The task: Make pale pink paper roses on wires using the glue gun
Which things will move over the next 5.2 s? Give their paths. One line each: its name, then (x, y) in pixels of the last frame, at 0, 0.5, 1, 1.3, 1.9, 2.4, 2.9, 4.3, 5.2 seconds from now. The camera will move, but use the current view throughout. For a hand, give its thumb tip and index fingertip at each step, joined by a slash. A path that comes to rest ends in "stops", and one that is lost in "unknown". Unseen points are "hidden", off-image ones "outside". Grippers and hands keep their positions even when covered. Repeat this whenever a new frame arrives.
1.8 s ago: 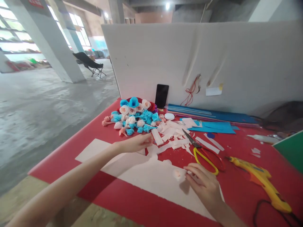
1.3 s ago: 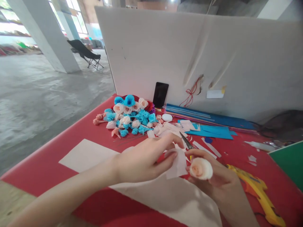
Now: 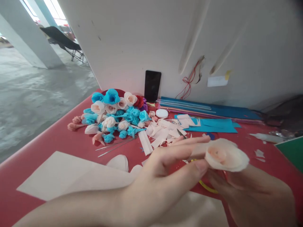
pale pink paper rose on wire: (224, 156) (229, 157) (213, 142) (208, 140) (216, 147) (215, 146) (217, 142) (219, 150) (222, 149)
pale pink paper petal: (201, 150) (201, 152) (190, 146) (188, 143) (193, 149) (192, 148) (196, 145) (198, 147) (198, 152)
left hand: (210, 162)/(233, 152) (221, 177)/(236, 159) (209, 161)/(223, 174) (207, 154)/(222, 160) (214, 165)/(227, 179) (213, 165)/(220, 177) (209, 160)/(219, 183) (204, 161)/(223, 187) unknown
right hand: (197, 163)/(198, 161) (199, 166)/(196, 161) (199, 172)/(196, 161) (198, 166)/(191, 155) (195, 170)/(192, 154) (197, 169)/(192, 165) (202, 164)/(193, 151) (198, 169)/(184, 151) (206, 169)/(193, 168)

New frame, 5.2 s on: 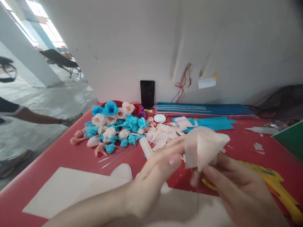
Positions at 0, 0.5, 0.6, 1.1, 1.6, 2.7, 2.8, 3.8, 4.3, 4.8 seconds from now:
pale pink paper rose on wire: (210, 145) (203, 155) (201, 155) (193, 157) (190, 165) (183, 157) (183, 158) (183, 166) stops
pale pink paper petal: (191, 150) (217, 167) (216, 167) (209, 163) (206, 171) hidden hidden hidden hidden hidden
right hand: (198, 165)/(188, 165) (206, 173)/(193, 185) (202, 175)/(198, 197) (194, 178)/(199, 184) (198, 180)/(201, 187) (219, 177)/(203, 170) (218, 177)/(204, 170) (215, 179)/(213, 182) (207, 175)/(204, 169) (212, 174)/(206, 180)

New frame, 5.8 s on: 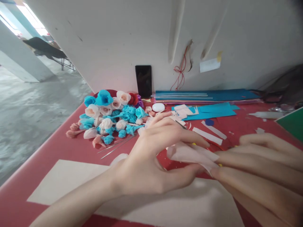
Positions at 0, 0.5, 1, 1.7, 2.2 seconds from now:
pale pink paper rose on wire: (186, 154) (186, 155) (178, 156) (204, 182) (205, 180)
left hand: (201, 166)/(206, 150) (204, 168)/(205, 140) (194, 161)/(206, 156) (224, 201)/(236, 184) (217, 190)/(234, 190)
right hand: (232, 173)/(208, 175) (229, 193)/(218, 194) unknown

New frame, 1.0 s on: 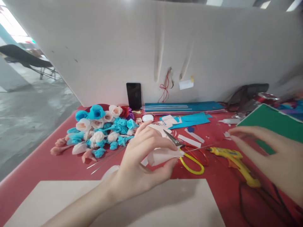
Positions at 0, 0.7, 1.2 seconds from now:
pale pink paper rose on wire: (162, 156) (181, 174) (183, 175)
left hand: (173, 159)/(177, 154) (193, 185)/(196, 170) (190, 180)/(199, 177)

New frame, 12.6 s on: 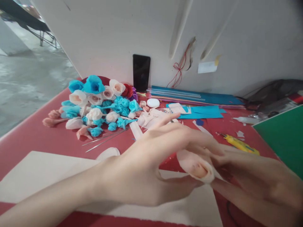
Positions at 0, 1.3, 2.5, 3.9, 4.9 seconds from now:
pale pink paper rose on wire: (196, 166) (199, 136) (176, 120) (190, 141) (179, 130)
left hand: (199, 174)/(228, 162) (204, 151)/(204, 151) (191, 133)/(185, 136) (204, 162)/(206, 156) (203, 152)/(193, 151)
right hand: (201, 176)/(206, 176) (194, 155)/(193, 158) (177, 169)/(176, 178) (221, 168)/(214, 160) (199, 159)/(197, 163)

